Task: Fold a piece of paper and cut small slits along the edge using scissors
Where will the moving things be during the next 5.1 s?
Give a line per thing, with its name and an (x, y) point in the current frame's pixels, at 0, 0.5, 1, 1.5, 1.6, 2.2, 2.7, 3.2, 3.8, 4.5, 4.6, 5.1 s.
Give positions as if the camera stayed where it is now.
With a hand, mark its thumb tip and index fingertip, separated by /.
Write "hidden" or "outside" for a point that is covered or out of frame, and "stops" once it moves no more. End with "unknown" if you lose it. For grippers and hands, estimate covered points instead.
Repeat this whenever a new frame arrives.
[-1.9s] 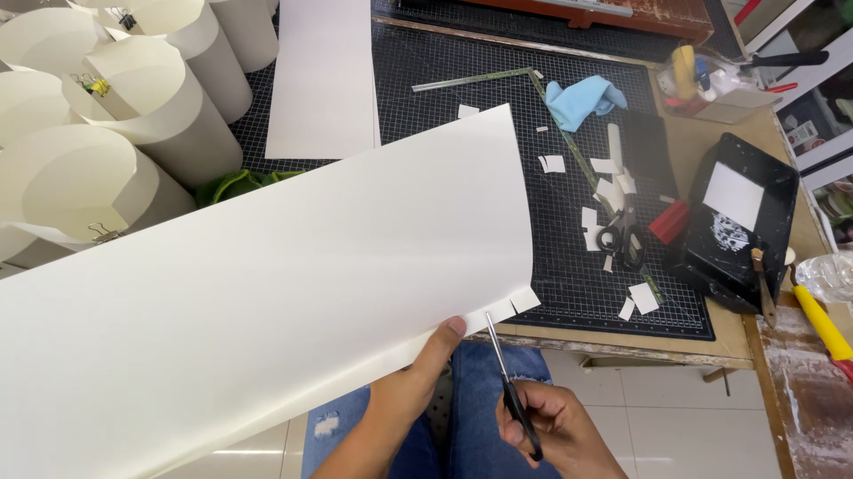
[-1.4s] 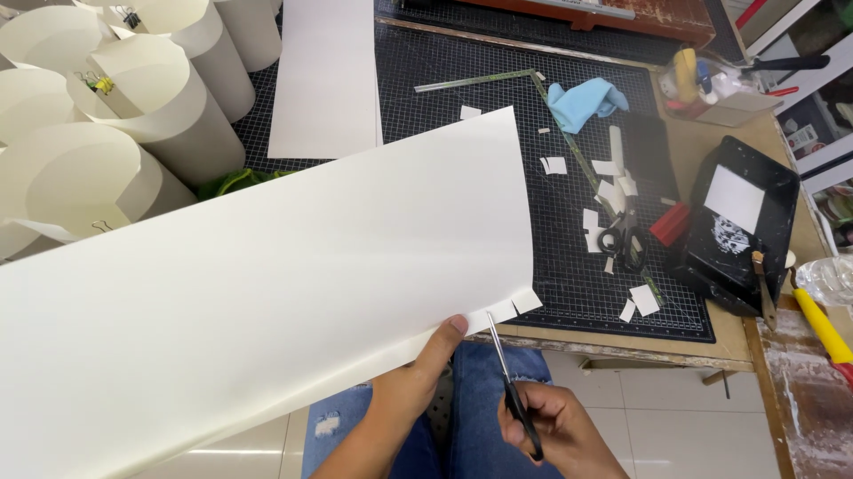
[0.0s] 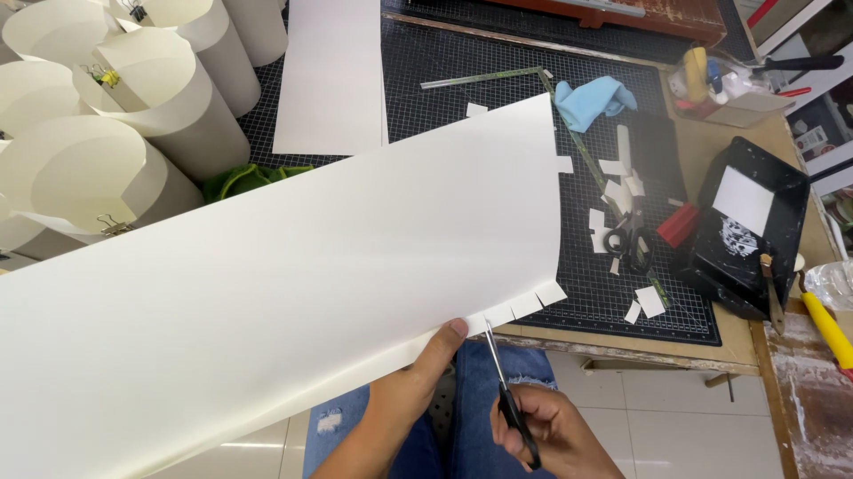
long white paper sheet with slit folded edge: (273, 301) (277, 303) (297, 302) (300, 304) (292, 305) (284, 303) (291, 303) (286, 301) (286, 302) (293, 303) (293, 300) (266, 309)
black-handled scissors: (507, 394) (507, 387) (501, 391) (499, 396) (498, 399) (497, 396) (498, 398) (495, 403) (493, 401) (491, 400) (493, 397) (483, 409)
left hand: (458, 324)/(456, 314) (450, 328)/(468, 339) (456, 329)/(454, 314) (452, 326)/(451, 323) (454, 324)/(453, 323) (450, 331)/(445, 319) (455, 334)/(451, 319) (460, 331)/(455, 319) (448, 336)/(446, 321) (445, 342)/(441, 325) (429, 350)/(433, 329) (445, 338)/(443, 329)
right hand: (493, 429)/(500, 439) (492, 421)/(503, 430) (488, 431)/(503, 439) (486, 433)/(495, 440) (485, 442)/(496, 443) (485, 436)/(496, 443) (485, 439)/(501, 446) (487, 445)/(492, 447) (484, 443)/(489, 447) (478, 438)/(493, 454) (477, 437)/(496, 449) (478, 445)/(480, 453)

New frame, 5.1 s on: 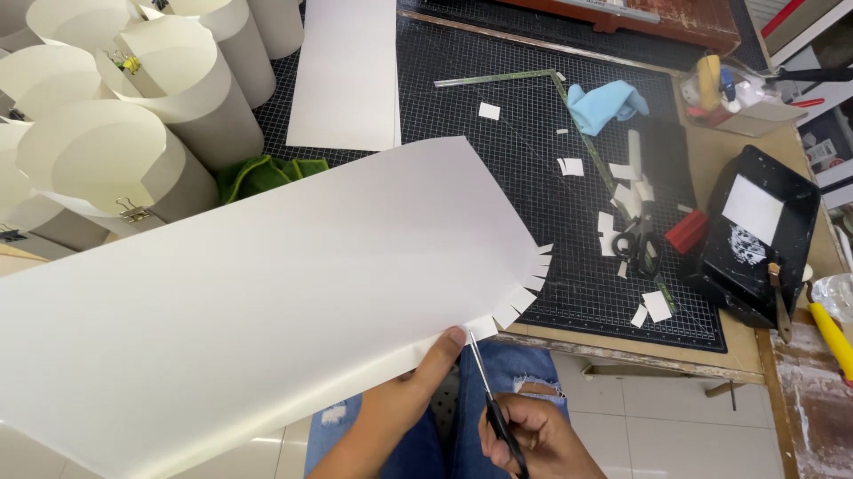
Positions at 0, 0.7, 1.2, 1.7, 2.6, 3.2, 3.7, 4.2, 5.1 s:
long white paper sheet with slit folded edge: (283, 295) (287, 290) (265, 292) (284, 295) (286, 302) (293, 300) (299, 291) (300, 294) (302, 287)
left hand: (457, 331)/(454, 323) (450, 339)/(452, 327) (446, 331)/(444, 324) (459, 339)/(459, 330) (444, 341)/(441, 325) (436, 343)/(435, 332) (443, 340)/(438, 326) (451, 338)/(445, 328) (438, 340)/(436, 329)

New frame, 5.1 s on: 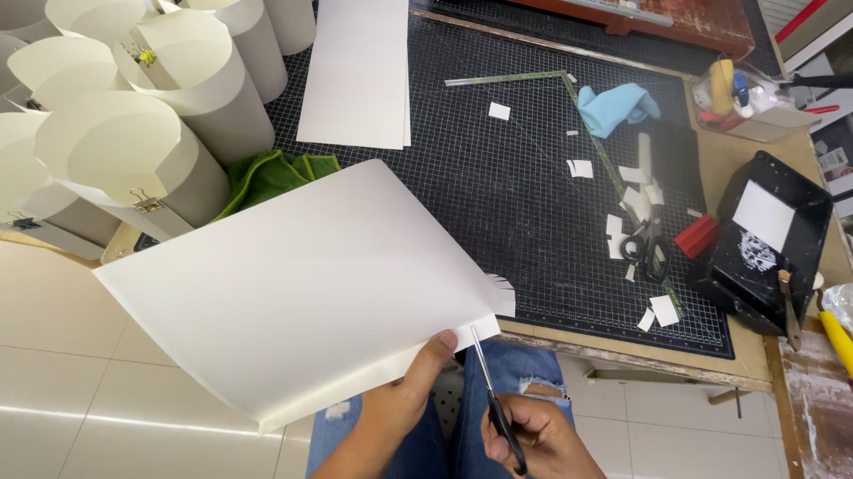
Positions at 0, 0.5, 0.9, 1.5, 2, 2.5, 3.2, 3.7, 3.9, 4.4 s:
long white paper sheet with slit folded edge: (313, 279) (319, 278) (327, 276) (338, 274) (345, 272) (360, 266) (377, 264) stops

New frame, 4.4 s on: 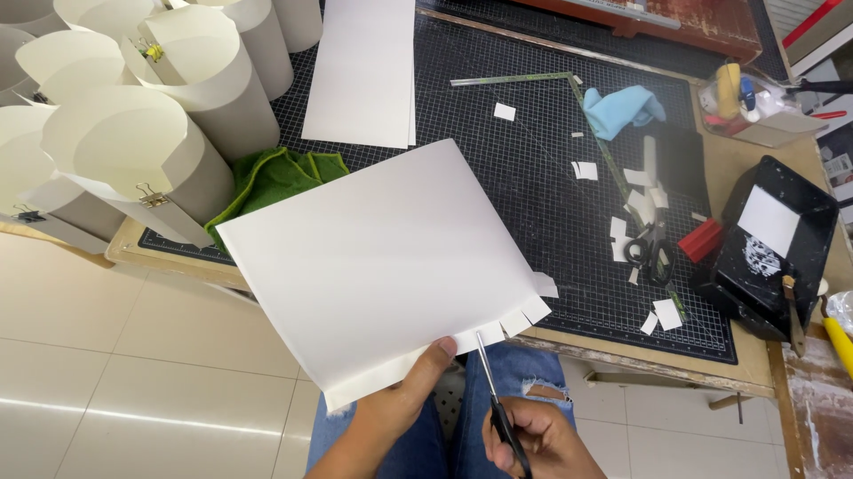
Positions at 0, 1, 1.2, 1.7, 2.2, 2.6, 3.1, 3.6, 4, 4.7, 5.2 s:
long white paper sheet with slit folded edge: (382, 262) (395, 261) (397, 257) (399, 259) (396, 257) (419, 255) (422, 250) (424, 251) (417, 246) (435, 242) (436, 244)
left hand: (446, 342)/(436, 319) (444, 344)/(431, 312) (442, 340)/(432, 315) (444, 341)/(434, 319) (442, 336)/(430, 313) (440, 349)/(436, 325) (442, 338)/(438, 323) (447, 340)/(442, 323) (443, 335)/(439, 324) (437, 336)/(436, 356) (440, 339)/(445, 341)
right hand: (491, 442)/(494, 451) (485, 430)/(493, 444) (485, 439)/(489, 446) (486, 439)/(490, 450) (491, 455)/(487, 457) (479, 425)/(490, 440) (482, 438)/(485, 448) (484, 442)/(490, 453) (488, 453)/(482, 457) (483, 436)/(485, 447) (482, 438)/(484, 450)

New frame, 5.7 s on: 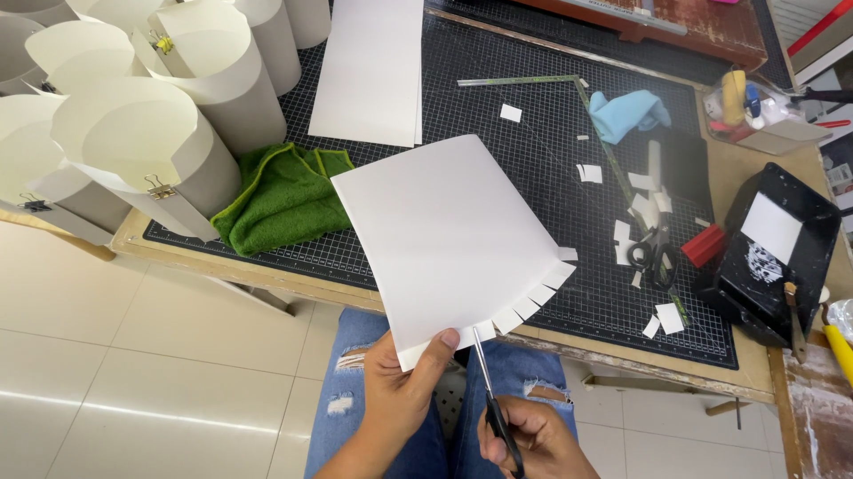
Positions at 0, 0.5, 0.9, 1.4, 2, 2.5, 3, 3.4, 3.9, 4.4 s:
left hand: (449, 337)/(454, 334) (448, 335)/(453, 336) (455, 335)/(452, 333) (449, 331)/(460, 322) (452, 333)/(463, 323) (448, 331)/(458, 319) (447, 334)/(465, 348) (454, 340)/(469, 336) stops

